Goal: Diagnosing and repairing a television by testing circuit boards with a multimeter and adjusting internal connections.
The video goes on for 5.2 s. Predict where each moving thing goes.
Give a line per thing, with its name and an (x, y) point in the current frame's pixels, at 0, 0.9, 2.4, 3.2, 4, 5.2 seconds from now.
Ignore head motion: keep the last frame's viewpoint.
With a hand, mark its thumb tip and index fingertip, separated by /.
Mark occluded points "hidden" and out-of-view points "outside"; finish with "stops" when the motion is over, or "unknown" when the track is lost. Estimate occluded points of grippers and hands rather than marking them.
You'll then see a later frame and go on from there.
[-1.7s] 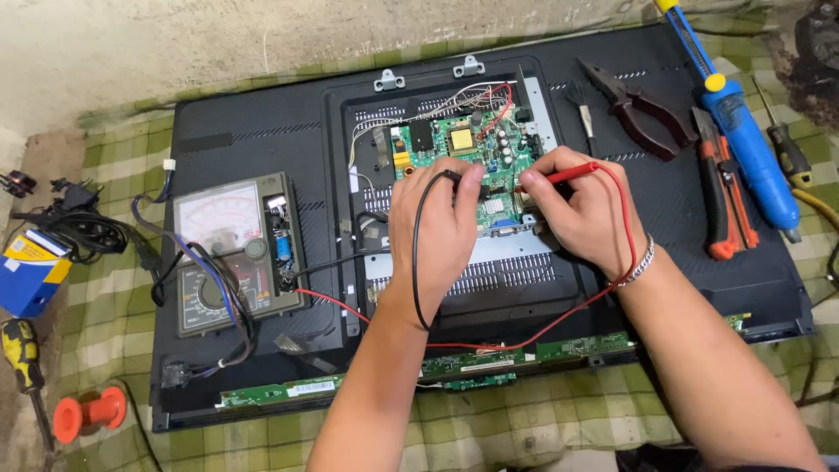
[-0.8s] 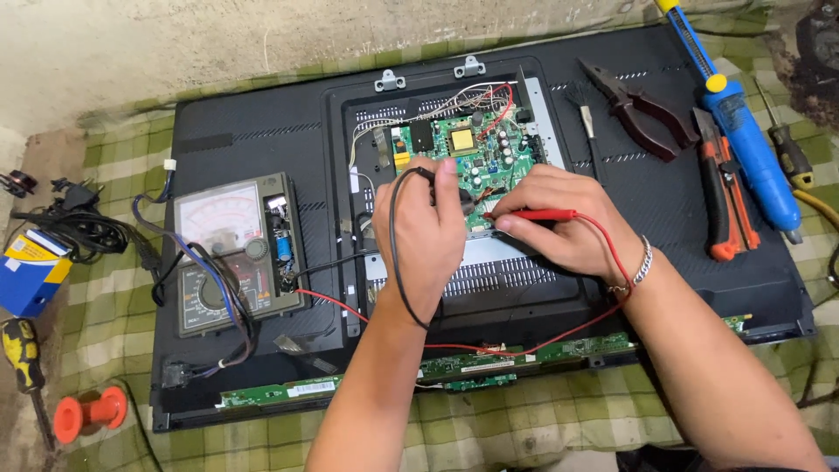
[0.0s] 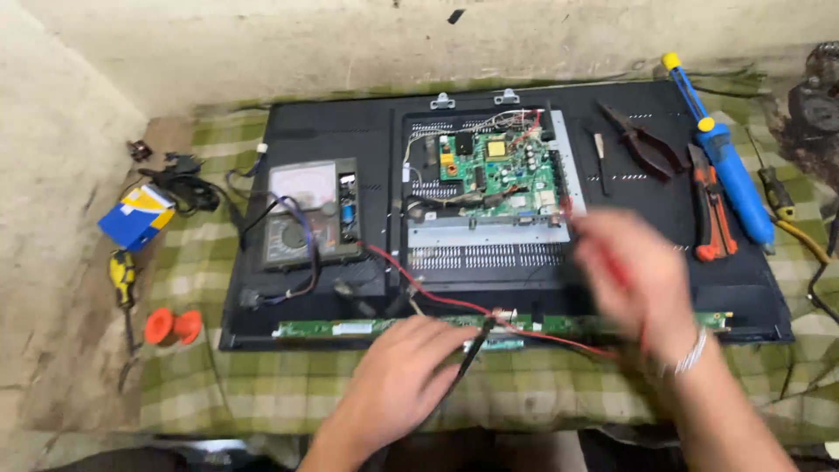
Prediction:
red test probe: (610, 265) (451, 454) stops
black test probe: (472, 353) (472, 428) hidden hidden hidden hidden
blue-purple wire with white connector: (296, 219) (296, 219) (296, 219) (272, 251) (264, 262) (389, 227)
black power cord: (184, 186) (184, 186) (184, 186) (184, 186) (184, 186) (196, 205)
left hand: (455, 374)/(473, 332) (347, 431)/(324, 393) (270, 395)/(260, 377) (297, 269)/(286, 237) (302, 309)/(294, 279) (228, 199)/(241, 229)
right hand: (588, 251)/(576, 218) (646, 417)/(707, 397) (467, 454)/(471, 408) (471, 444)/(462, 414) (268, 217)/(257, 167) (427, 163)/(422, 131)

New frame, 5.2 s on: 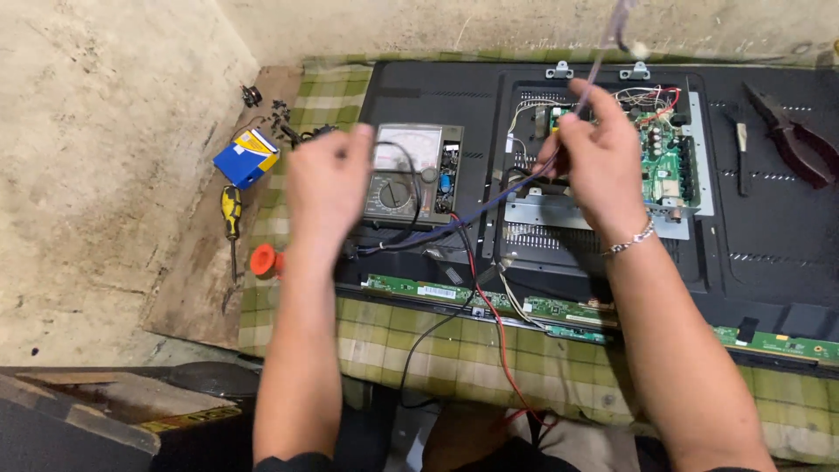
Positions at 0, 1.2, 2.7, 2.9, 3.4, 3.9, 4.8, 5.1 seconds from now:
analog multimeter: (412, 174) (414, 176) outside (63, 153) (197, 256) (200, 262) stops
blue-purple wire with white connector: (531, 180) (464, 187) (464, 187) (464, 187) (464, 187) (475, 230) (497, 241) (493, 241)
black power cord: (315, 136) (316, 158) stops
left hand: (363, 129)/(365, 162) (442, 157)/(387, 150) outside (25, 120)/(39, 138) (185, 231)/(180, 249) (173, 200)/(153, 217) (480, 261)/(481, 256) (479, 262)/(482, 253)
right hand: (568, 119)/(568, 82) (448, 205)/(464, 173) (590, 302)/(580, 225) outside/(383, 405) outside/(397, 459) (483, 215)/(489, 181) (506, 202)/(505, 196) (506, 201)/(506, 189)

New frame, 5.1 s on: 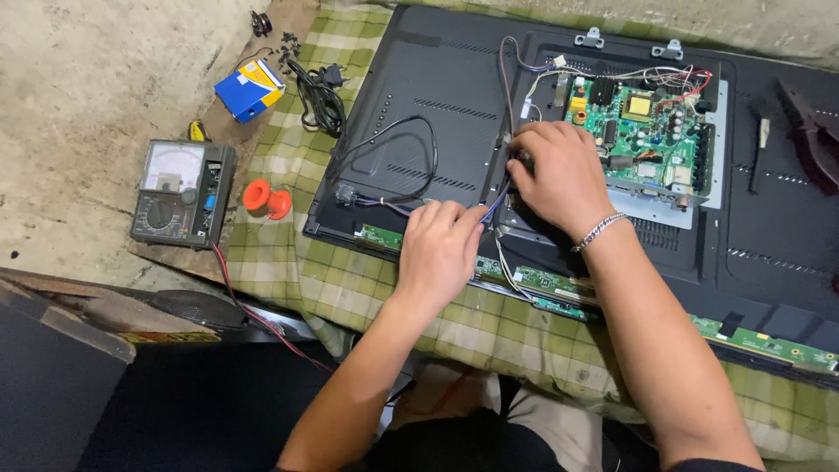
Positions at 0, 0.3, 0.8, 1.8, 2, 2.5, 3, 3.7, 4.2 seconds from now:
blue-purple wire with white connector: (501, 197) (488, 199) (490, 192) (499, 166) (500, 161) (507, 119) (537, 95) (527, 115) (501, 133)
left hand: (479, 223)/(483, 215) (473, 226)/(480, 216) (476, 228)/(483, 222) (490, 226)/(498, 205) (502, 226)/(500, 202) (513, 226)/(501, 183) (523, 125)/(527, 115) (537, 102)/(543, 81) (531, 99)/(534, 76)
right hand: (513, 165)/(515, 153) (512, 174)/(515, 159) (517, 169)/(519, 151) (518, 173)/(515, 148) (522, 170)/(521, 146) (563, 65)/(553, 61) (623, 58)/(614, 57) (565, 72)/(570, 65) (564, 66)/(559, 55)

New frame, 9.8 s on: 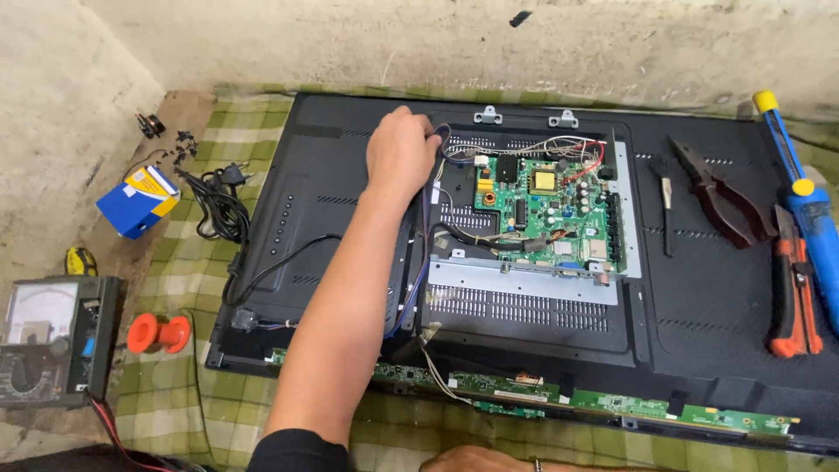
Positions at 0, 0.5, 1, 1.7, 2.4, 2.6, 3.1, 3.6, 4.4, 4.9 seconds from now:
blue-purple wire with white connector: (426, 229) (419, 227) (420, 243) (430, 234) (426, 239) (427, 243) (406, 297) stops
black power cord: (222, 207) (222, 207) (222, 207) (222, 207) (222, 207) (222, 207) (218, 206) (223, 228) (386, 141) (438, 136)
left hand: (432, 141)/(428, 139) (429, 142)/(442, 131) (435, 151)/(435, 131) (408, 293)/(416, 269) (414, 308)/(423, 284) (414, 312)/(421, 282) (227, 321)/(219, 301) (201, 309)/(223, 288) (142, 169)/(294, 186) (478, 265)/(429, 185)

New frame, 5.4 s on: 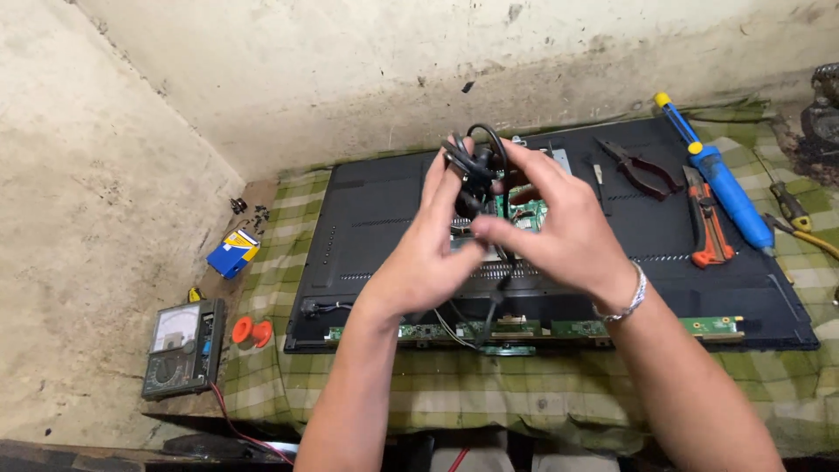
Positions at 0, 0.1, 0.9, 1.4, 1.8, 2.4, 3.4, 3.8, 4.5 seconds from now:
black power cord: (477, 170) (482, 170) (469, 199) (464, 202) (462, 205) (535, 200) (774, 78) (569, 160) (564, 191)
left hand: (477, 243)/(474, 143) (468, 214)/(475, 165) (473, 195)/(479, 170) (465, 186)/(456, 183) (454, 170)/(457, 173) (486, 198)/(540, 168) (398, 95)/(407, 78) (490, 86)/(523, 90) (474, 197)/(482, 192)
right hand: (482, 232)/(493, 146) (514, 198)/(506, 146) (525, 205)/(526, 183) (504, 187)/(514, 160) (497, 176)/(503, 164) (624, 95)/(621, 93) outside (616, 169)/(555, 107) (617, 174)/(582, 144)

